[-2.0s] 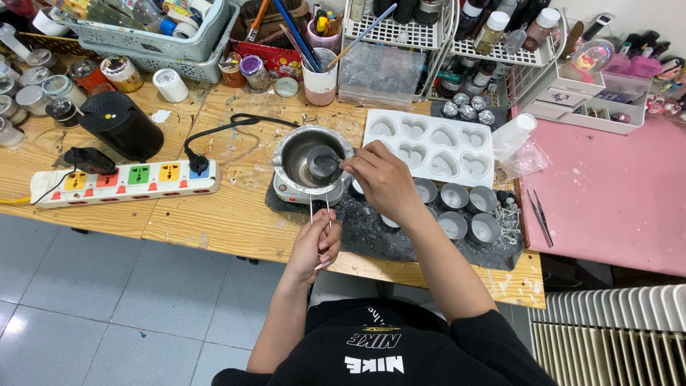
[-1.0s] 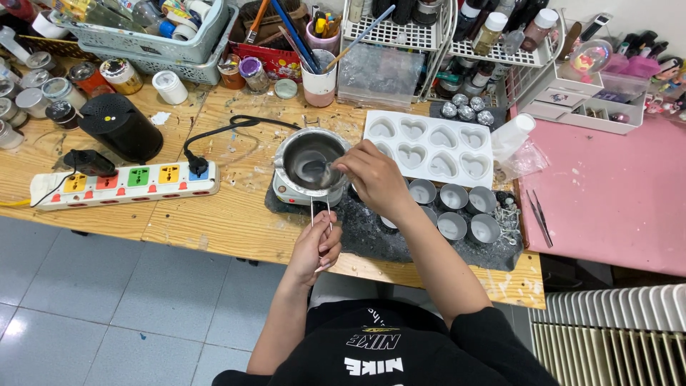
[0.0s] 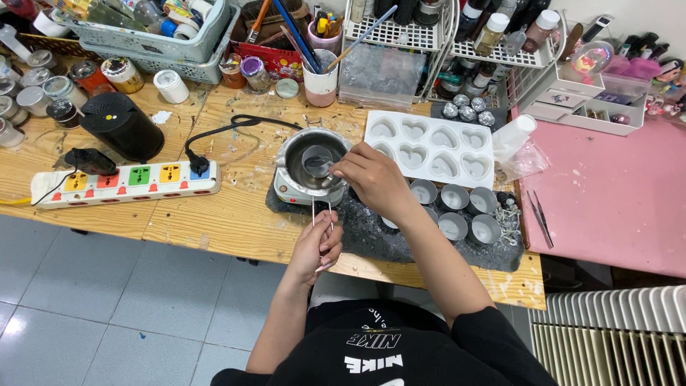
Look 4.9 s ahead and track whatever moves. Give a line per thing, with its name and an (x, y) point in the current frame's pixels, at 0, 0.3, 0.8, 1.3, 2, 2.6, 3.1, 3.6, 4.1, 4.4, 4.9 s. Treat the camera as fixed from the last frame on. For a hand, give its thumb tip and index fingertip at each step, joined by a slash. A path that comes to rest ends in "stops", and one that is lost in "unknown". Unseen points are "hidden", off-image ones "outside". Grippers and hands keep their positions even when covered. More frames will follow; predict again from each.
metal stirring spoon: (328, 172) (323, 179) (335, 169) (325, 174) (320, 173) (334, 158) (323, 159) (319, 166) (332, 163) (340, 161) (346, 169)
translucent round wax piece: (316, 160) (309, 162) (325, 169) (308, 172) (304, 163) (311, 161) (311, 160) (309, 163) (314, 160) (318, 161) (325, 168)
right hand: (339, 178)/(336, 171) (326, 177)/(325, 167) (337, 172)/(336, 171) (332, 173)/(327, 168) (333, 163)/(331, 159) (345, 156)/(341, 154) (333, 156)/(331, 155) (329, 159)/(329, 159) (339, 156)/(338, 155) (351, 159)/(345, 157) (355, 168)/(352, 165)

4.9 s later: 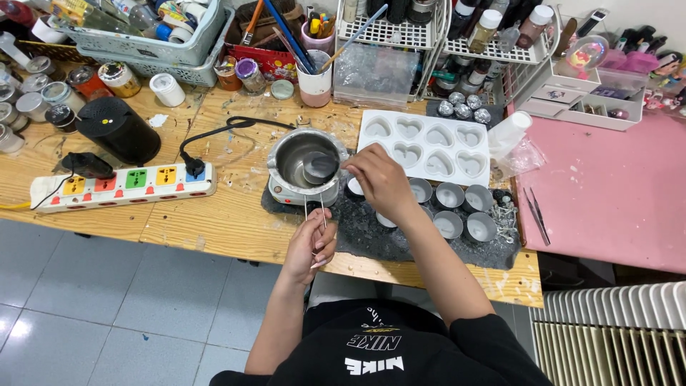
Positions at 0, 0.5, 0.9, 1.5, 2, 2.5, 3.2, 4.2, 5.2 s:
metal stirring spoon: (339, 168) (332, 172) (341, 163) (333, 171) (321, 165) (323, 169) (330, 165) (326, 169) (325, 163)
right hand: (348, 167)/(345, 164) (341, 174)/(339, 171) (351, 166)/(342, 162) (342, 178)/(340, 172) (321, 165)/(327, 161) (327, 165)/(324, 163) (336, 168)/(334, 163) (330, 170)/(330, 168) (329, 165)/(328, 162)

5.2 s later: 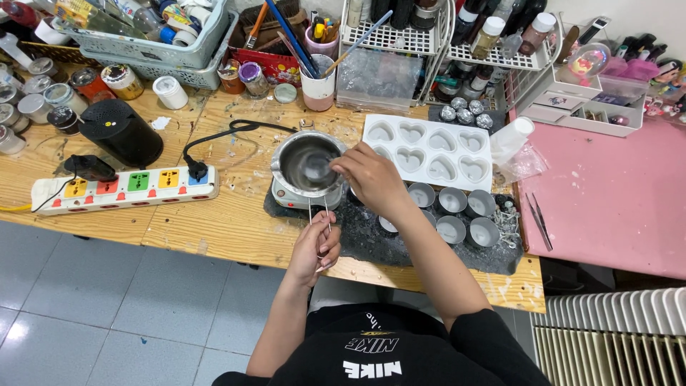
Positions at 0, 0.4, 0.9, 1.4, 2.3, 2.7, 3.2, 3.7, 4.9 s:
right hand: (335, 170)/(333, 166) (337, 176)/(332, 169) (343, 172)/(339, 167) (342, 179)/(335, 175) (343, 171)/(337, 166) (325, 164)/(328, 159) (338, 172)/(326, 160) (344, 182)/(329, 174) (352, 186)/(349, 177)

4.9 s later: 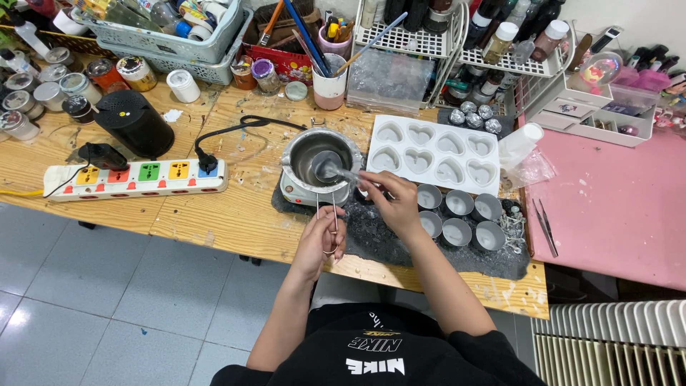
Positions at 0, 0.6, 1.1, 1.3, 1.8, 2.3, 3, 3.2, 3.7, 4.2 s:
metal stirring spoon: (349, 175) (348, 171) (336, 166) (331, 167) (329, 160) (345, 151) (356, 176) (356, 179) (342, 177) (345, 181)
translucent round wax piece: (326, 165) (327, 170) (327, 173) (325, 174) (330, 171) (323, 169) (337, 172) (334, 176) (320, 174) (330, 180)
left hand: (329, 213)/(342, 213) (337, 226)/(345, 228) (338, 222)/(344, 226) (338, 220)/(343, 223) (336, 219)/(344, 220) (338, 219)/(345, 222) (341, 218)/(347, 221) (342, 218)/(346, 221) (341, 218)/(348, 222) (340, 223)/(345, 227)
right hand: (363, 186)/(360, 176) (357, 186)/(353, 174) (337, 170)/(341, 166) (332, 167)/(338, 162) (333, 152)/(338, 151) (365, 137)/(360, 143) (376, 205)/(375, 196) (380, 216)/(378, 206) (352, 192)/(350, 182) (349, 186)/(348, 183)

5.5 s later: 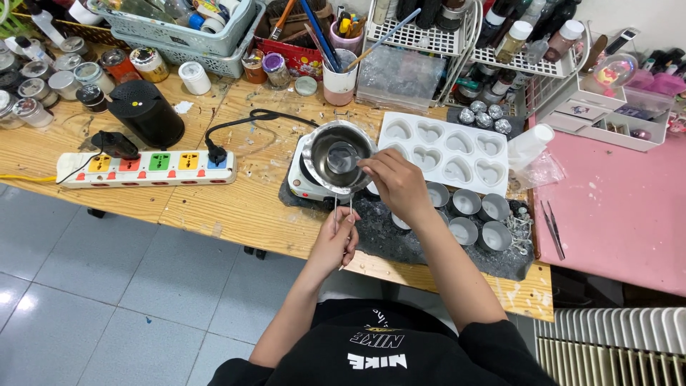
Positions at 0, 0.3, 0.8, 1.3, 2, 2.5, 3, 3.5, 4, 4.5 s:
metal stirring spoon: (355, 162) (351, 169) (345, 174) (343, 167) (347, 170) (348, 168) (347, 158) (358, 157) stops
translucent round wax piece: (341, 158) (330, 167) (330, 166) (329, 154) (327, 165) (330, 166) (332, 153) (341, 159) (343, 165) (347, 163)
right hand: (364, 170)/(361, 163) (358, 173)/(357, 169) (355, 170)/(351, 167) (355, 163)/(353, 157) (355, 169)/(349, 167) (355, 168)/(348, 166) (357, 164)/(353, 156) (369, 169)/(365, 162) stops

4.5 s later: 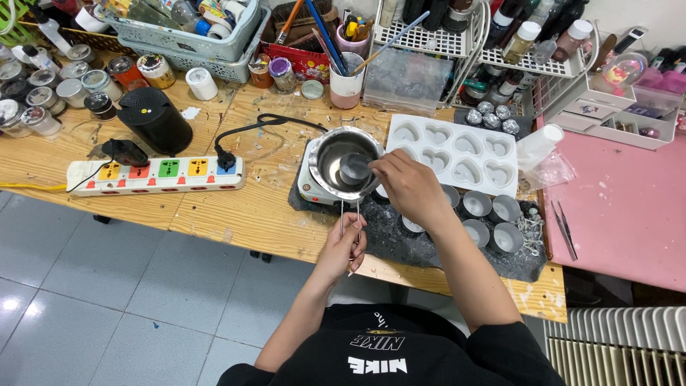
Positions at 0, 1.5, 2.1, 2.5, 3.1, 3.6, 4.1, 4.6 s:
metal stirring spoon: (367, 166) (377, 161) (364, 172) (368, 172) (376, 173) (372, 175) (378, 180) (370, 182)
right hand: (373, 175)/(372, 168) (402, 173)/(394, 168) (374, 190)/(368, 178) (378, 189)/(372, 177) (388, 190)/(383, 180) (385, 184)/(378, 178) (392, 187)/(386, 184) (383, 194)/(376, 186)

